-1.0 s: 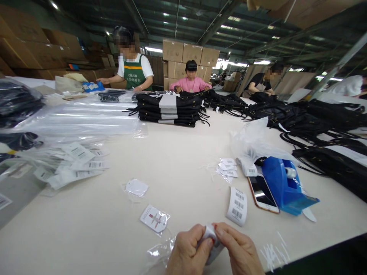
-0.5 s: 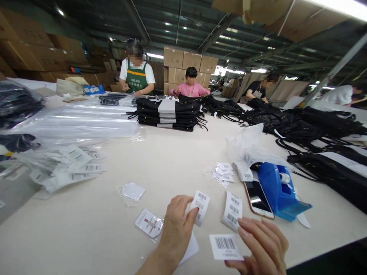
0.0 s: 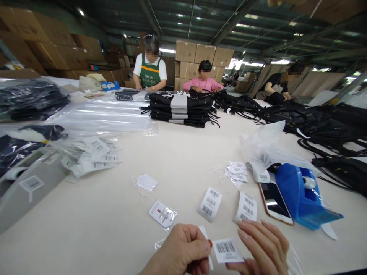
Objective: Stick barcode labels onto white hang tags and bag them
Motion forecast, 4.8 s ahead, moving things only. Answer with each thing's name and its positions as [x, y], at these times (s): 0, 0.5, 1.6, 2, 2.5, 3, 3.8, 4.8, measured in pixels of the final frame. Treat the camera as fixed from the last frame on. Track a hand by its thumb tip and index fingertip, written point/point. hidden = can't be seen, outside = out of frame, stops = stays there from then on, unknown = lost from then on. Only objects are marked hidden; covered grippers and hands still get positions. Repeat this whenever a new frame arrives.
single barcode label: [227, 251] outside hidden hidden hidden outside outside hidden
thin white paper sliver: [206, 244] [210, 249] outside outside hidden hidden hidden hidden
left hand: [216, 244]/[205, 256] [211, 269]/[209, 248] outside outside outside outside outside unknown
right hand: [229, 260]/[235, 234] outside/[218, 239] unknown

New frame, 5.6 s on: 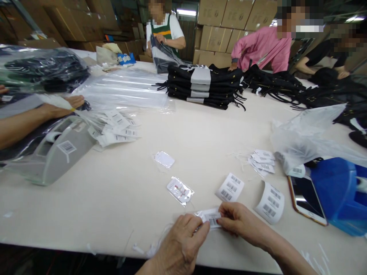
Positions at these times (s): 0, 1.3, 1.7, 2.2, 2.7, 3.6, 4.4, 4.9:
single barcode label: [213, 220] [210, 221] [206, 223] [202, 220] [192, 223] [225, 224] hidden hidden
white hang tag in clear sleeve: [208, 218] [208, 219] [205, 221] [201, 219] [195, 221] [221, 224] [271, 156] hidden
left hand: [199, 239]/[210, 228] [199, 237]/[209, 224] [196, 234]/[204, 214] [192, 230]/[194, 212] [194, 231]/[190, 217] unknown
right hand: [219, 220]/[223, 223] [210, 236]/[209, 216] [213, 237]/[211, 216] [213, 236]/[213, 216] [214, 236]/[214, 218] [229, 223]/[226, 211] [266, 172]/[267, 163] unknown

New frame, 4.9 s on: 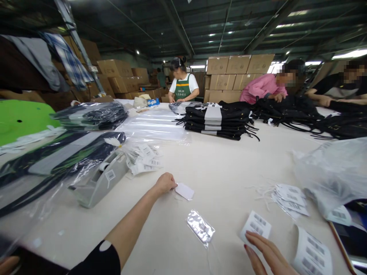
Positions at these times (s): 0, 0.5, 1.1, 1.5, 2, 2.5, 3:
white hang tag in clear sleeve: [185, 191] [191, 192] [230, 253] [238, 257] outside outside outside
left hand: [176, 185]/[174, 186] [181, 192]/[175, 191] [226, 261]/[218, 274] [232, 266]/outside [234, 272]/outside [205, 266]/outside outside

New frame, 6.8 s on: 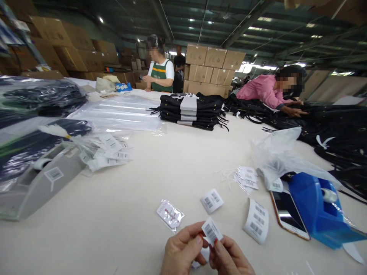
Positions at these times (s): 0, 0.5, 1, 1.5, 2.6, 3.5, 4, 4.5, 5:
white hang tag in clear sleeve: [202, 256] [201, 253] [200, 250] [199, 247] [195, 252] [190, 261] [192, 270] [214, 252] [229, 229]
single barcode label: [212, 231] [208, 251] [203, 250] [202, 251] [199, 251] [197, 259] [195, 265] [217, 249] [231, 226]

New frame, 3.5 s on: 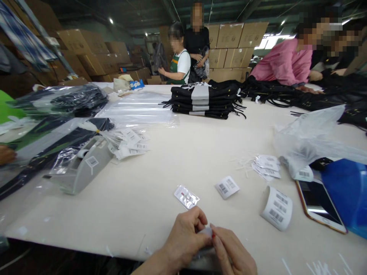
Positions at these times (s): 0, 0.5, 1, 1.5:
white hang tag in clear sleeve: [206, 235] [208, 242] [229, 231] [244, 211]
single barcode label: [213, 236] [211, 239] [232, 230] [248, 210]
left hand: [209, 238]/[206, 228] [215, 220]/[209, 216] [221, 244]/[212, 247] [215, 227]/[211, 236]
right hand: [216, 241]/[209, 227] [215, 234]/[215, 226] [227, 227]/[229, 217] [244, 204]/[247, 198]

